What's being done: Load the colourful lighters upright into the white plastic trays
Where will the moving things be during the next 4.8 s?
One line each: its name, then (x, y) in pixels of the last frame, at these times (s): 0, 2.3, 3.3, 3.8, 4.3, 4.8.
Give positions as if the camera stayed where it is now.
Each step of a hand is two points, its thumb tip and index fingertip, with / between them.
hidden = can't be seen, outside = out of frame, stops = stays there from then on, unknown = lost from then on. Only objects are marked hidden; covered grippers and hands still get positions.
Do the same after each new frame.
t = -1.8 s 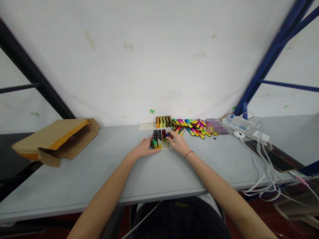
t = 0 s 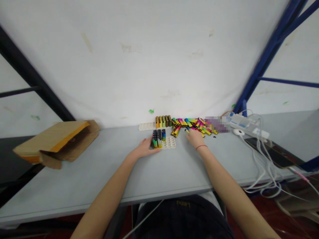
yellow lighter: (188, 131) hidden (167, 138) (164, 139) stops

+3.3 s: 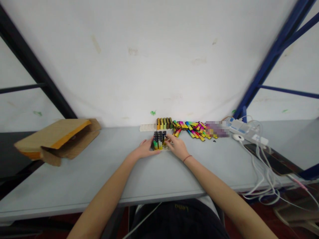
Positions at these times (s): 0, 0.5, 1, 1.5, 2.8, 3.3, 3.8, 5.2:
blue and yellow lighter: hidden hidden (190, 133) (187, 135) hidden (187, 136) (188, 136) (164, 142)
right hand: (166, 142)/(164, 137) (169, 142)/(164, 134) (187, 137)/(189, 131) (190, 137)/(190, 136) unknown

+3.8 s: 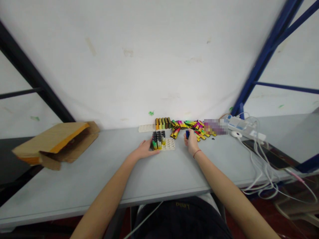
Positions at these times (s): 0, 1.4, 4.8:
blue and yellow lighter: (187, 135) (164, 142) (164, 143)
right hand: (189, 126)/(184, 136) (166, 143)/(163, 138) (181, 132)/(181, 134)

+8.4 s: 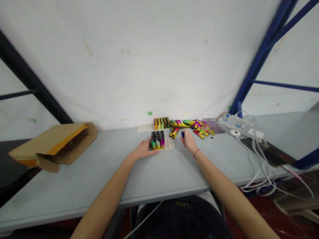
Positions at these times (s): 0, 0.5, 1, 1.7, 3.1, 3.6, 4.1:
blue and yellow lighter: hidden hidden (180, 135) (171, 134) (166, 134) stops
red and yellow lighter: hidden hidden hidden hidden (195, 132) (189, 135) (180, 136)

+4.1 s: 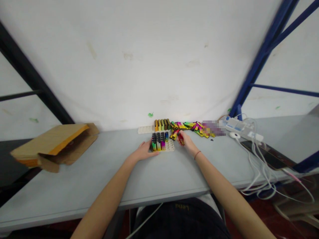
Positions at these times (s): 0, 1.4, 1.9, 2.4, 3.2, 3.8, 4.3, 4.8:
red and yellow lighter: (180, 138) (184, 137) (185, 137) (179, 135) (171, 138) (167, 139) stops
red and yellow lighter: hidden hidden hidden hidden hidden hidden (173, 136) (185, 137)
right hand: (180, 129)/(179, 140) (185, 128)/(184, 139) (186, 130)/(185, 139) (178, 133)/(179, 137) (170, 141)/(170, 138) (171, 140)/(165, 134) (175, 140)/(172, 136) (188, 140)/(185, 138)

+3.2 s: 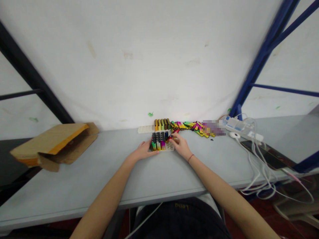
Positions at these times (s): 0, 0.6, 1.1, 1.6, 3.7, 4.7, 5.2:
red and yellow lighter: hidden hidden (174, 135) (185, 137) (181, 137) (171, 140) (167, 142)
right hand: (170, 140)/(170, 137) (171, 140)/(165, 134) (175, 140)/(172, 136) (188, 140)/(186, 138) (183, 131)/(179, 140) (170, 142)/(168, 136) (170, 142)/(166, 136)

